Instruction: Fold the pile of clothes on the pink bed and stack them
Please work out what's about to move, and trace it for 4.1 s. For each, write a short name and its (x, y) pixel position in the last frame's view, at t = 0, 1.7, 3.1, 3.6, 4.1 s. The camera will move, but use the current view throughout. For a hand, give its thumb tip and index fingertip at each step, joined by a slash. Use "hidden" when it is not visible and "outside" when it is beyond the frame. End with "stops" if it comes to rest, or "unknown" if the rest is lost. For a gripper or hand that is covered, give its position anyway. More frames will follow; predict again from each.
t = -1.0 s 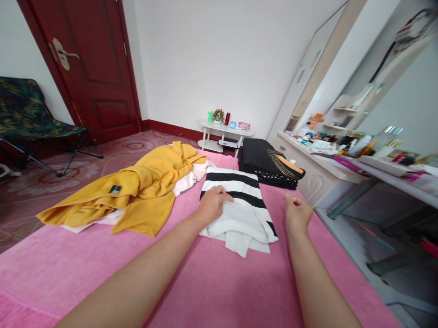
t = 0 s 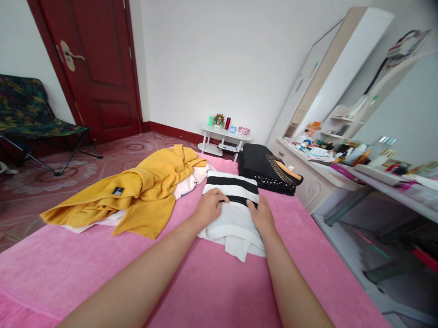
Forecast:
black and white striped top: (233, 210) (253, 207) (261, 152) (266, 159) (267, 157)
left hand: (216, 203)/(228, 201) (221, 190)/(220, 181) (222, 192)/(218, 184) stops
right hand: (248, 200)/(255, 193) (259, 207)/(260, 197) (258, 153)/(263, 146) (250, 152)/(252, 148) (246, 149)/(249, 145)

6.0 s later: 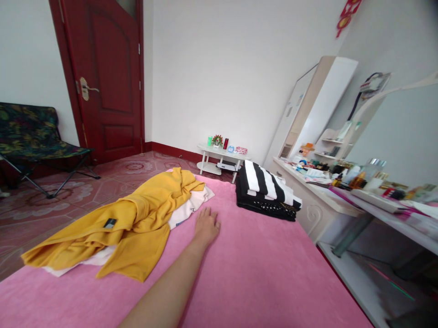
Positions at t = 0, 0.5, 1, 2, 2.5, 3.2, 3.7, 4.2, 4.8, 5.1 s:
mustard yellow long-sleeved top: (133, 216) (133, 216) (133, 216) (149, 210) (219, 295) (209, 314) outside outside (225, 297) (226, 296)
left hand: (219, 221)/(217, 212) (220, 221)/(216, 212) (214, 256)/(212, 233) (147, 194)/(152, 191) outside (204, 270)/(206, 237) (200, 276)/(200, 234) (144, 223)/(144, 224) outside/(194, 301) outside/(198, 327)

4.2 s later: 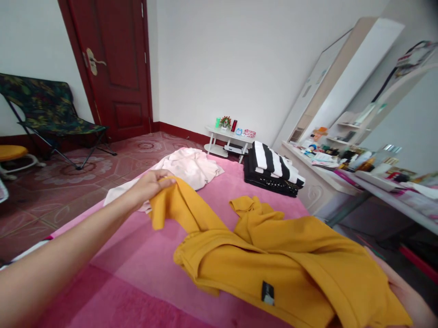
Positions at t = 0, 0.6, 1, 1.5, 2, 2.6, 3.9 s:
mustard yellow long-sleeved top: (274, 255) (237, 236) (239, 235) (240, 289) (242, 215) (237, 214) (231, 227)
left hand: (177, 181)/(175, 183) (184, 255)/(215, 234) (214, 254)/(219, 248) unknown
right hand: (360, 248)/(341, 244) (300, 272)/(305, 243) (297, 254)/(295, 235) outside (315, 217)/(313, 214) (275, 270)/(284, 272) unknown

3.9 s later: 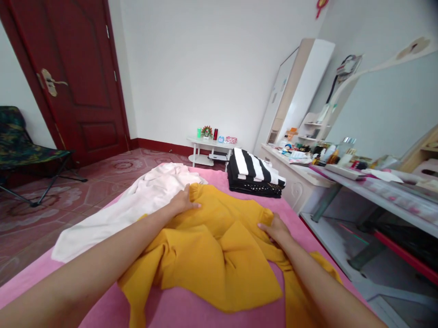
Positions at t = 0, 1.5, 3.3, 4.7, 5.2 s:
mustard yellow long-sleeved top: (219, 246) (213, 229) hidden (207, 256) (213, 253)
left hand: (199, 206)/(191, 190) (147, 263)/(168, 236) unknown

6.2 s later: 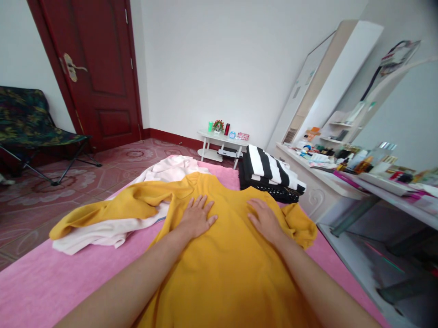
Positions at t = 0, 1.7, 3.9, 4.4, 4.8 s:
mustard yellow long-sleeved top: (226, 251) (223, 250) (227, 267) stops
left hand: (217, 215)/(214, 202) (210, 188)/(207, 173) unknown
right hand: (257, 211)/(254, 202) (267, 197)/(271, 193) outside (265, 232)/(266, 221) (247, 214)/(252, 207)

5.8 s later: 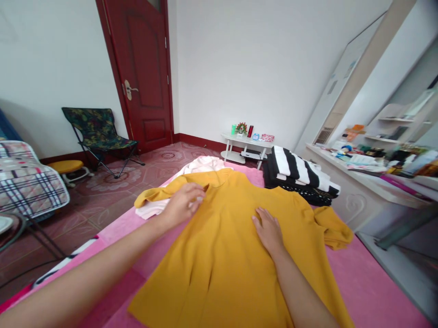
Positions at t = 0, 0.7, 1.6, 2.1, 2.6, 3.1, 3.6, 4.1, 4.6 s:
mustard yellow long-sleeved top: (236, 248) (239, 249) (241, 250) (245, 249) (273, 255) (277, 253) (274, 247) (270, 249) (273, 251)
left hand: (200, 203)/(206, 198) (191, 143)/(188, 144) (187, 242)/(183, 233) (192, 256)/(187, 250) (237, 271)/(234, 261) (266, 246)/(270, 245) (255, 224)/(252, 210) stops
right hand: (255, 216)/(256, 210) (247, 222)/(244, 224) (258, 206)/(257, 198) (258, 192)/(260, 197) unknown

